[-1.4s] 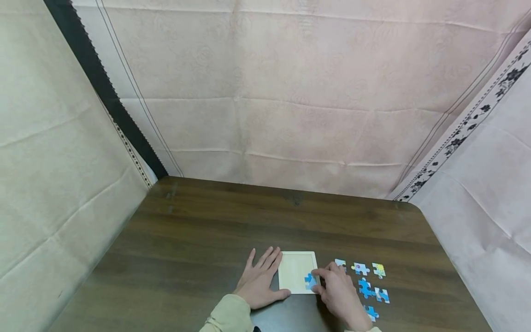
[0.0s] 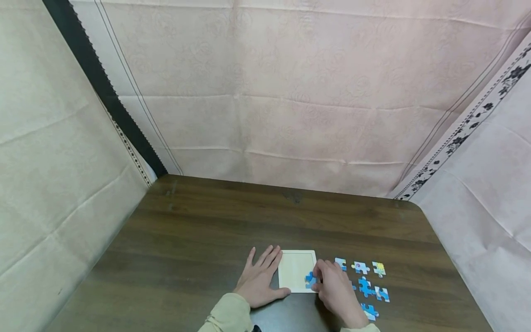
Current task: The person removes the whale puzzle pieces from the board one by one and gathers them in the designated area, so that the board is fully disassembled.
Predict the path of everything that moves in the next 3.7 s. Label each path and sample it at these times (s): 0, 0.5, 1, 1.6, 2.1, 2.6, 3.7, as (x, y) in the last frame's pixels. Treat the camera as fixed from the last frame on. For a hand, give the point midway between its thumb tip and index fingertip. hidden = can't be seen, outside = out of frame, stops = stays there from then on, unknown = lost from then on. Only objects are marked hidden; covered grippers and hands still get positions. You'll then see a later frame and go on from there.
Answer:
blue corner puzzle piece: (311, 279) (311, 282) (330, 282) (378, 297) (389, 314) (386, 316) hidden
right hand: (311, 283) (312, 283) (330, 285) (378, 297) (389, 311) (388, 314) unknown

